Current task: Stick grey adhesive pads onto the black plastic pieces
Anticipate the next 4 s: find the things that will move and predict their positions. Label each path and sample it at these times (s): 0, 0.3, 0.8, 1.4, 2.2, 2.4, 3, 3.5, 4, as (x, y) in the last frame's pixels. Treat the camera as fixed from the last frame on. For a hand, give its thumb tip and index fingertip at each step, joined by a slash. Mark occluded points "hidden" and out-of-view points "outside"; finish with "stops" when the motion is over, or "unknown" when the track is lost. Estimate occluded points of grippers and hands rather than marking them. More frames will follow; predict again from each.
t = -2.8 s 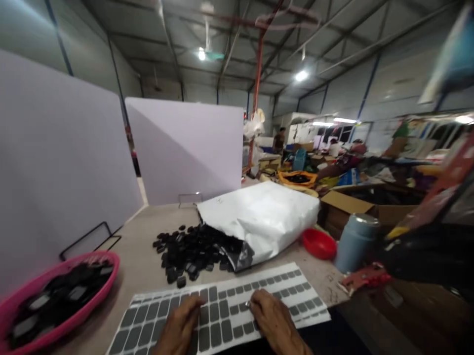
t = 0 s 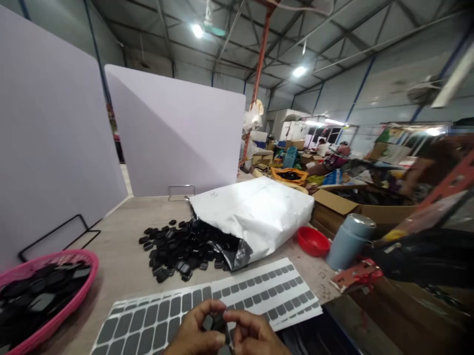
black plastic piece: (218, 319) (221, 319) (226, 319) (226, 324) stops
grey adhesive pad: (224, 350) (227, 352) (226, 317) (226, 322) (227, 323) (228, 324) (229, 325) (230, 326) (226, 324)
left hand: (221, 336)/(220, 310) (226, 331)/(223, 309) (231, 332)/(225, 310) (227, 339)/(225, 312) (225, 341)/(228, 314) (226, 343)/(229, 316) (226, 344)/(229, 317) (230, 315)/(232, 318) (229, 318)/(225, 315)
right hand: outside/(224, 319) (242, 354)/(228, 324) (243, 319)/(232, 314) (242, 325)/(234, 329) (243, 325)/(234, 326) (244, 327)/(235, 331) stops

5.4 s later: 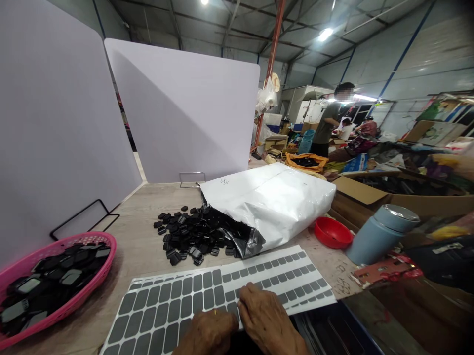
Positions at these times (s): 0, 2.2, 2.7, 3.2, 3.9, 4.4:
black plastic piece: hidden (236, 287) (236, 299) stops
left hand: (219, 330)/(227, 343) (232, 282)/(234, 281) (236, 310)/(237, 291) (242, 318)/(240, 293) (244, 315)/(244, 290) (241, 318)/(242, 293)

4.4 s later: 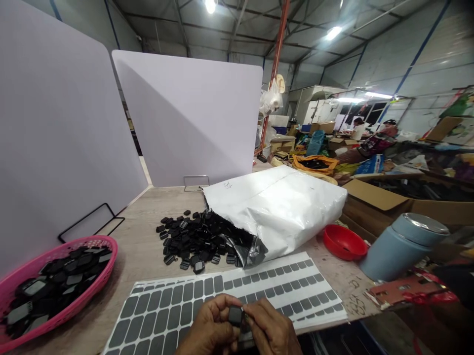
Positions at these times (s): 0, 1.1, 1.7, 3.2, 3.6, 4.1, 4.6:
black plastic piece: hidden hidden hidden (231, 299) (234, 301) (242, 306) (234, 312)
grey adhesive pad: hidden (223, 303) (223, 303) (229, 330) (241, 332) (234, 346) (242, 349)
left hand: (238, 337)/(241, 308) (180, 299)/(181, 271) (218, 326)/(235, 305) (230, 290)/(232, 296) (231, 296)/(233, 297) (243, 316)/(238, 307) (245, 330)/(241, 305)
right hand: (252, 319)/(241, 317) (246, 294)/(241, 302) (244, 293)/(237, 299) (240, 326)/(234, 296) (251, 328)/(244, 295) (249, 342)/(239, 298) (255, 338)/(241, 312)

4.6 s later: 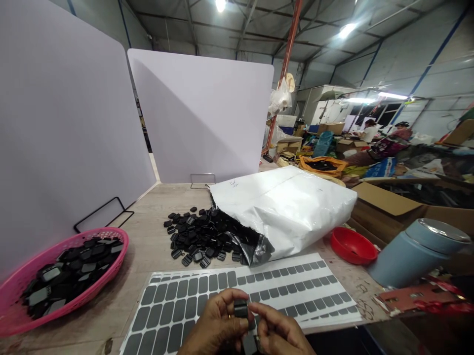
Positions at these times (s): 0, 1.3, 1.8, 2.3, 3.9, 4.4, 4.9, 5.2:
grey adhesive pad: (236, 323) (236, 323) (236, 323) hidden (243, 338) (243, 327) (242, 317) (242, 311)
left hand: (252, 325)/(247, 301) (238, 291)/(236, 296) (236, 353)/outside (237, 354)/outside (235, 296)/(237, 303) (246, 327)/(242, 302) (245, 327)/(241, 303) (243, 331)/(243, 304)
right hand: (261, 334)/(247, 308) (277, 315)/(266, 314) (255, 316)/(248, 314) (248, 311)/(243, 313) (251, 341)/(238, 313) unknown

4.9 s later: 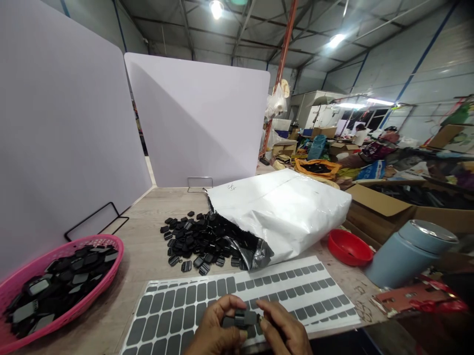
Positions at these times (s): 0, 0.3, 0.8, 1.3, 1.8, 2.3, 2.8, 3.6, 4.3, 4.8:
grey adhesive pad: (231, 284) (231, 284) (231, 284) (231, 284) (231, 284) (231, 284) (231, 284) (241, 290) (239, 331) (243, 321)
black plastic piece: hidden hidden hidden hidden hidden hidden hidden hidden (224, 305) (232, 316)
left hand: (247, 335)/(242, 310) (245, 339)/(244, 310) (247, 340)/(245, 313) (251, 342)/(246, 316) (229, 311)/(227, 316) (220, 307)/(234, 294) (221, 307)/(237, 299) (201, 271)/(207, 272) (239, 303)/(235, 301) (249, 335)/(245, 306)

